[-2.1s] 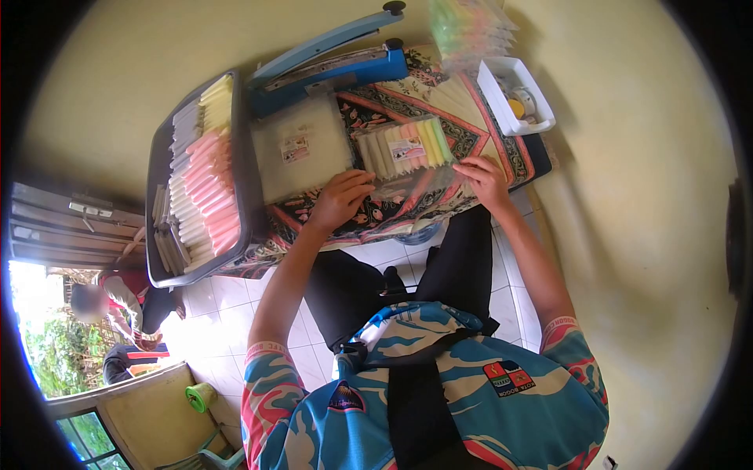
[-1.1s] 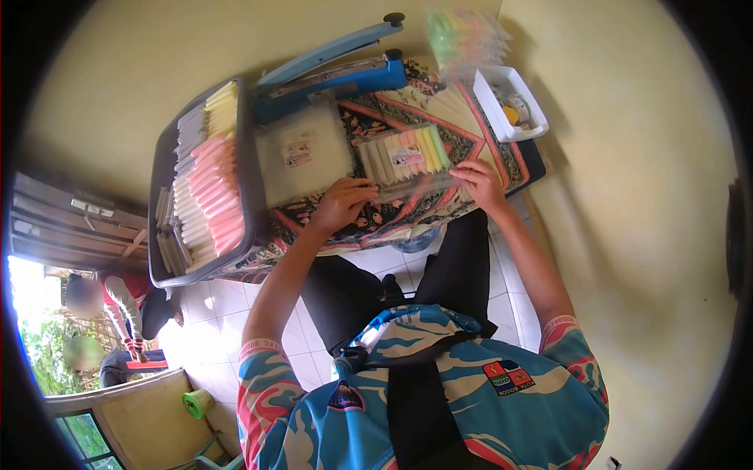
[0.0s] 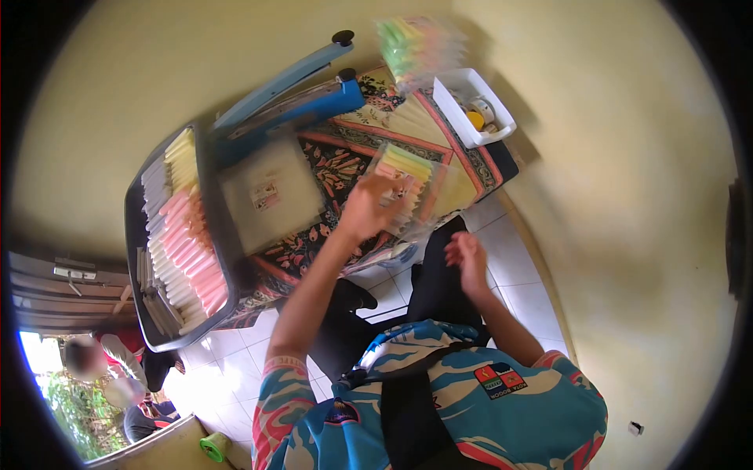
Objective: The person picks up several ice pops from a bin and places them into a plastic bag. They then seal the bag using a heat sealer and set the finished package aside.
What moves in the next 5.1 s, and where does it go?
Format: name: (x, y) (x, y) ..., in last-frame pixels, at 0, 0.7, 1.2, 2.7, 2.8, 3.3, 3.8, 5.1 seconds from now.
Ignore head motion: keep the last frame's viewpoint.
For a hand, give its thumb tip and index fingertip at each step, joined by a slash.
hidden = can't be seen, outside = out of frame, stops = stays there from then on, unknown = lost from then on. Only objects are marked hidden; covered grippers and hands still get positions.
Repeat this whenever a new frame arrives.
clear bag of multicolored ice pops: (406, 188) (406, 190) (409, 192) (394, 172) stops
left hand: (407, 203)/(403, 181) (439, 171)/(437, 160) (445, 168)/(442, 162) (382, 144)/(378, 142) (382, 144)/(377, 143) (382, 144)/(377, 143) (388, 152)/(384, 147) (388, 152)/(382, 149)
right hand: (462, 236)/(454, 238) (409, 238)/(398, 242) (411, 241)/(403, 244) (427, 155)/(428, 150) (427, 154)/(429, 151) (426, 155)/(429, 154) (418, 161)/(422, 152) (420, 162)/(424, 154)

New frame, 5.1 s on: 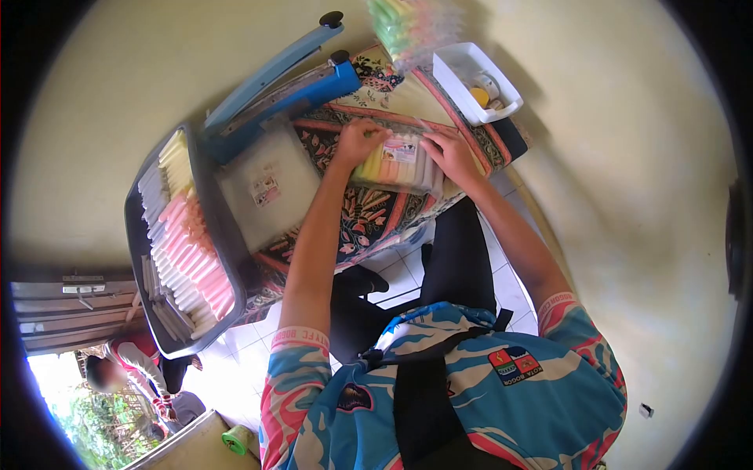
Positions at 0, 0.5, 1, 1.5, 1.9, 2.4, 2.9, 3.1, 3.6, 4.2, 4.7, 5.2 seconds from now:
clear bag of multicolored ice pops: (398, 159) (398, 158) (398, 155) (399, 155) (399, 155) (400, 155) (399, 153) (400, 154) (397, 144) (365, 173) (353, 168) (354, 163)
left hand: (389, 135)/(383, 132) (389, 134)/(383, 128) (378, 122)/(369, 117) (374, 111)/(371, 108) (373, 113)/(370, 110) (366, 112)/(362, 99) (364, 104)/(359, 111) (367, 110)/(360, 117) (348, 108)/(350, 109) (298, 160)/(301, 158) (298, 177)/(301, 177) (295, 166)/(300, 166)
right hand: (424, 144)/(427, 135) (425, 142)/(428, 136) (436, 126)/(443, 119) (447, 122)/(447, 115) (447, 120)/(450, 114) (446, 118)/(446, 114) (446, 122)/(454, 121) (441, 121)/(453, 126) (443, 108)/(445, 111) (416, 123)/(418, 123) (406, 128)/(409, 130) (407, 125)/(404, 118)

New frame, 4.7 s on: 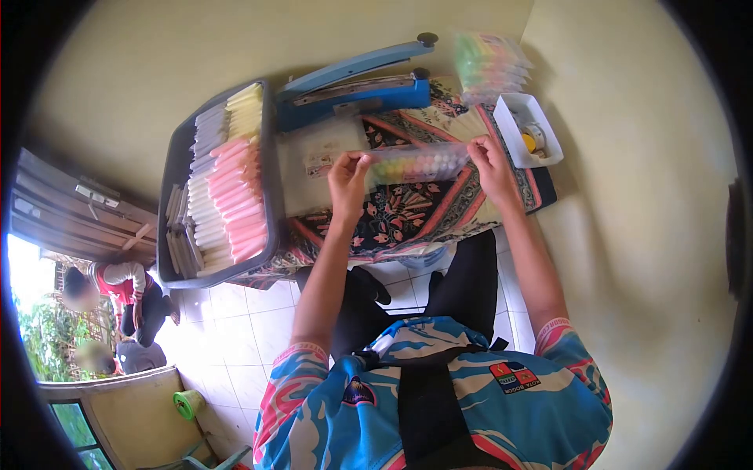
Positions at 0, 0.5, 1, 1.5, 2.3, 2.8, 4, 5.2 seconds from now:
left hand: (368, 156)/(369, 157) (369, 146)/(372, 148) (368, 143)/(370, 146) (369, 141)/(369, 142) (382, 149)/(380, 137) (370, 139)/(376, 140) (361, 144)/(367, 142) (366, 157)/(369, 151)
right hand: (469, 146)/(470, 149) (470, 144)/(468, 138) (462, 143)/(462, 148) (467, 142)/(463, 138) (462, 136)/(461, 137) (465, 130)/(465, 129) (456, 141)/(454, 145) (458, 142)/(453, 144)

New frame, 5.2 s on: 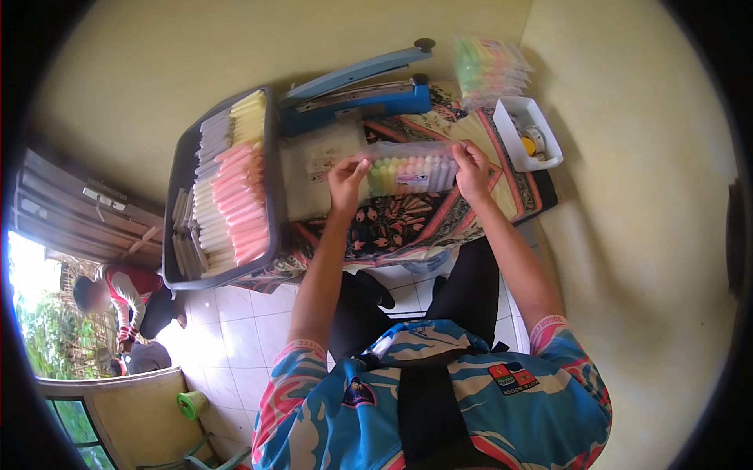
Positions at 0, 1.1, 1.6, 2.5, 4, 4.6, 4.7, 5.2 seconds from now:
clear bag of multicolored ice pops: (408, 170) (410, 179) (390, 185) (382, 131) (380, 111) stops
left hand: (365, 162)/(368, 157) (363, 169)/(368, 165) (338, 172)/(344, 169) (339, 111)/(342, 116) (339, 93)/(336, 95) (338, 90)/(327, 98) stops
right hand: (455, 147)/(451, 149) (456, 157)/(451, 161) (436, 150)/(431, 156) (414, 94)/(412, 102) (404, 72)/(411, 77) stops

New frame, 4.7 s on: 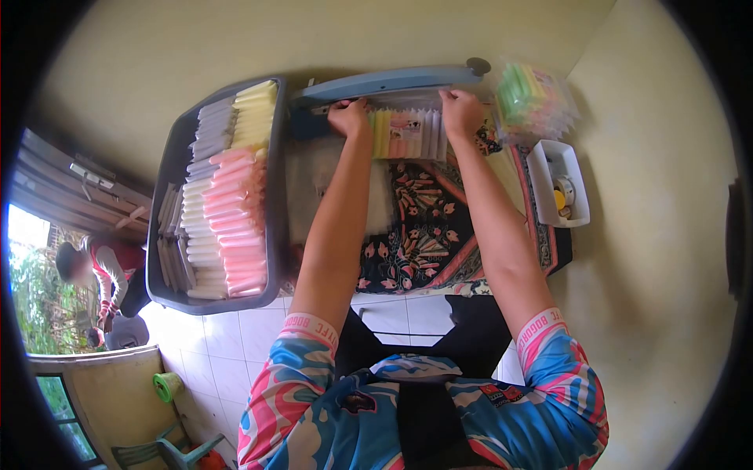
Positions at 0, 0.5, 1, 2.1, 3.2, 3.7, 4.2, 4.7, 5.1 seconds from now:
clear bag of multicolored ice pops: (407, 129) (407, 128) (406, 128) (412, 147) (429, 176) (433, 179) (428, 178) stops
left hand: (365, 95)/(350, 102) (365, 96)/(353, 101) (363, 99)/(361, 99) (359, 132)/(358, 132) (389, 171)/(387, 160) (382, 169)/(384, 166) (376, 166)/(382, 163) stops
right hand: (444, 90)/(451, 95) (443, 89)/(447, 95) (443, 89)/(444, 95) (464, 123)/(461, 125) (481, 154)/(476, 161) (472, 180)/(472, 153) (468, 174)/(463, 166) (476, 167)/(470, 165) (477, 165)/(470, 167)

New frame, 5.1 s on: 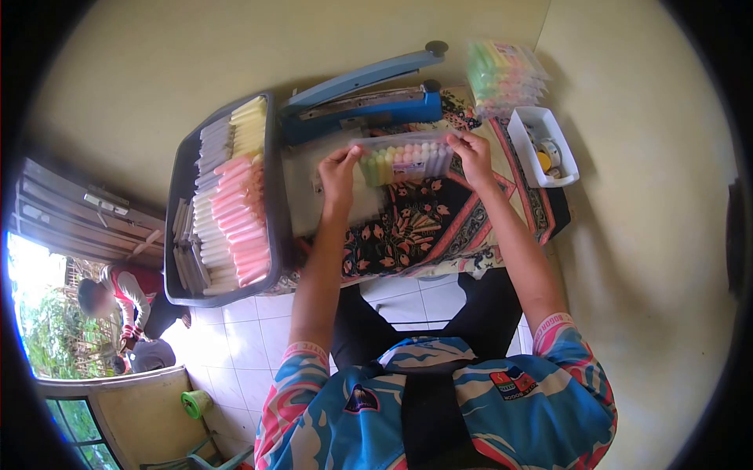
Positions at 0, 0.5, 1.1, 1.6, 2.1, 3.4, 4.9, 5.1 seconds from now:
clear bag of multicolored ice pops: (405, 159) (404, 160) (406, 162) (406, 165) (409, 164) (396, 141) (389, 130) (390, 128)
left hand: (359, 148)/(361, 146) (355, 145)/(361, 151) (356, 151)/(361, 153) (359, 155)/(357, 154) (358, 152)/(359, 154) (344, 123)/(349, 124) (340, 116)/(344, 114) (341, 112)/(346, 112)
right hand: (448, 136)/(444, 140) (449, 134)/(442, 143) (450, 136)/(446, 145) (450, 136)/(444, 144) (450, 135)/(445, 145) (436, 112)/(431, 120) (433, 101)/(430, 104) (433, 99)/(428, 104)

